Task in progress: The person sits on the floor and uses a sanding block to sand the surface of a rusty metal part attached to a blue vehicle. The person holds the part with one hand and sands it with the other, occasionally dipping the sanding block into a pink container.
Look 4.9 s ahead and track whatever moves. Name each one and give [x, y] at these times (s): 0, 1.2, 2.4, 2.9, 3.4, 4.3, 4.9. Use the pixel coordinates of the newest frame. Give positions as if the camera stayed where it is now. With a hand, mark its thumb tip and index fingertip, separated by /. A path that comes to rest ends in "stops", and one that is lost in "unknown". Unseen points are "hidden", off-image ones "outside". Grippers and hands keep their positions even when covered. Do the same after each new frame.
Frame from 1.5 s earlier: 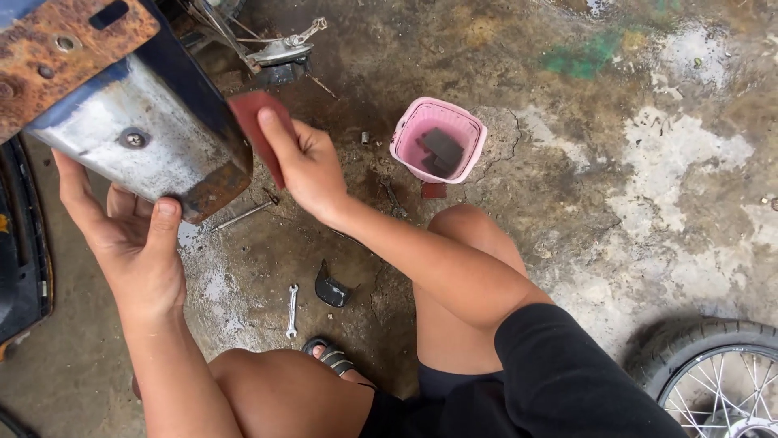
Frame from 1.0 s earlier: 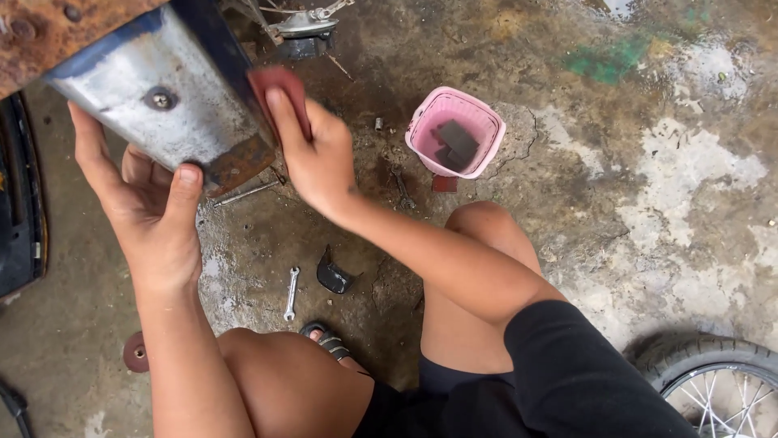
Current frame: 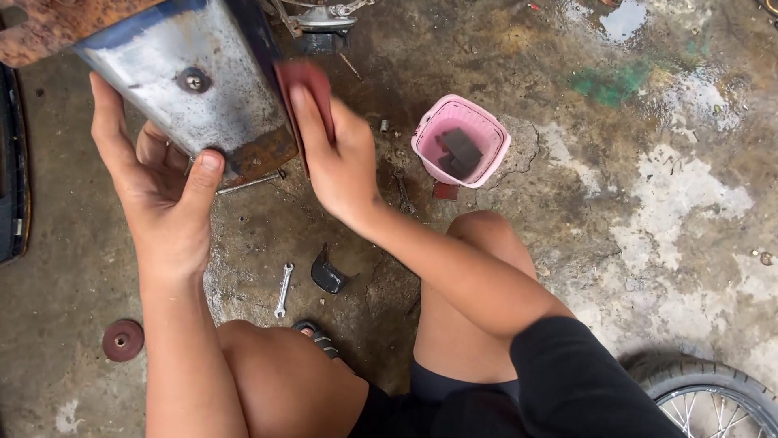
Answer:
reddish-brown sanding pad: [308, 97] [305, 105] [308, 74] [308, 97] [300, 58] [293, 47] [297, 61]
right hand: [299, 102]/[300, 143] [301, 113]/[301, 154] [304, 71]/[296, 114] [302, 100]/[319, 146] [294, 59]/[315, 110] [287, 58]/[269, 42] [294, 66]/[308, 110]

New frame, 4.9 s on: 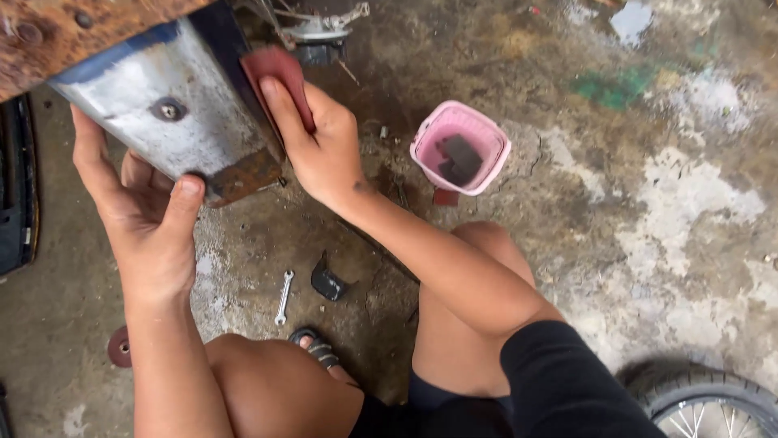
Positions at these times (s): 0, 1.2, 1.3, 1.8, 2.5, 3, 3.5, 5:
reddish-brown sanding pad: [275, 84] [297, 155] [297, 125] [297, 123] [292, 150] [292, 156] [289, 94] [294, 110]
right hand: [271, 90]/[289, 132] [293, 157]/[282, 192] [296, 119]/[306, 169] [295, 118]/[276, 150] [291, 145]/[284, 187] [288, 151]/[287, 196] [283, 97]/[285, 135] [295, 105]/[302, 150]

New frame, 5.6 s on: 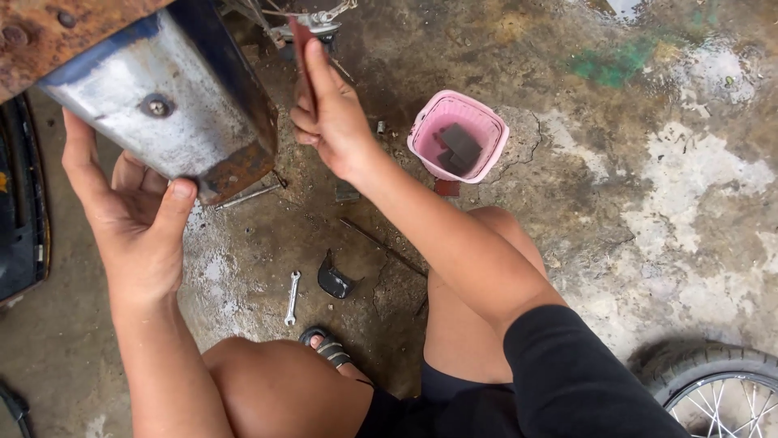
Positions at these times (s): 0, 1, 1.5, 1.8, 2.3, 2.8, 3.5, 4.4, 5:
reddish-brown sanding pad: [303, 63] [284, 81] [291, 93] [285, 94] [268, 82] [284, 121] [285, 111] [291, 135] [291, 134]
right hand: [310, 50]/[302, 85] [290, 78]/[284, 113] [290, 89]/[285, 96] [283, 86]/[283, 92] [268, 53]/[250, 72] [272, 111]/[280, 146] [273, 101]/[276, 140] [274, 121]/[277, 168] [273, 123]/[284, 168]

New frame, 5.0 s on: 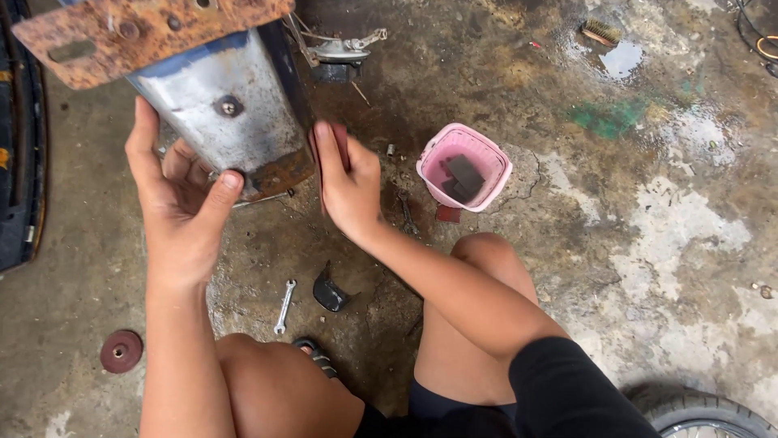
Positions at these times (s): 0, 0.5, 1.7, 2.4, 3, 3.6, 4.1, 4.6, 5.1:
reddish-brown sanding pad: [333, 146] [336, 130] [321, 187] [320, 188] [321, 172] [321, 179] [323, 144] [334, 121] [331, 89]
right hand: [319, 134]/[321, 176] [326, 112]/[336, 160] [321, 141]/[327, 183] [316, 143]/[318, 183] [318, 130]/[318, 170] [321, 138]/[306, 171] [322, 109]/[315, 150] [321, 107]/[339, 153] [309, 77]/[328, 124]

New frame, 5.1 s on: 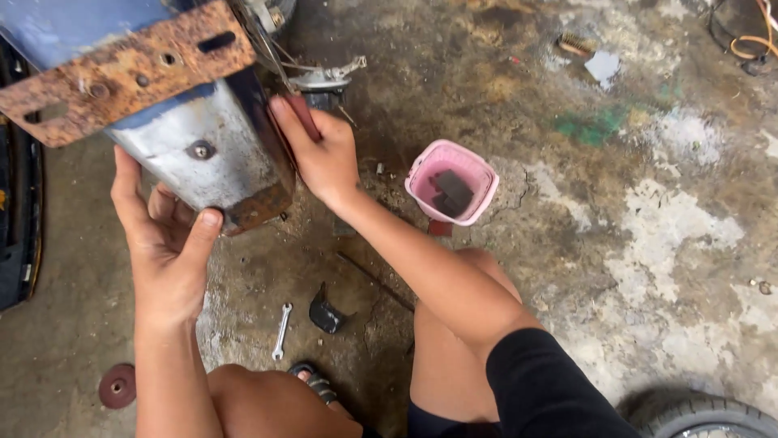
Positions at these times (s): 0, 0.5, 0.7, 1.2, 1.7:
reddish-brown sanding pad: [300, 117] [311, 147] [295, 107] [281, 104] [287, 106]
left hand: [212, 214]/[123, 151] [209, 210]/[117, 142] [209, 211]/[115, 148] [204, 207]/[105, 145] [209, 207]/[116, 144]
right hand: [277, 107]/[301, 151] [294, 138]/[310, 182] [273, 95]/[299, 144] [265, 94]/[283, 133] [268, 94]/[263, 117]

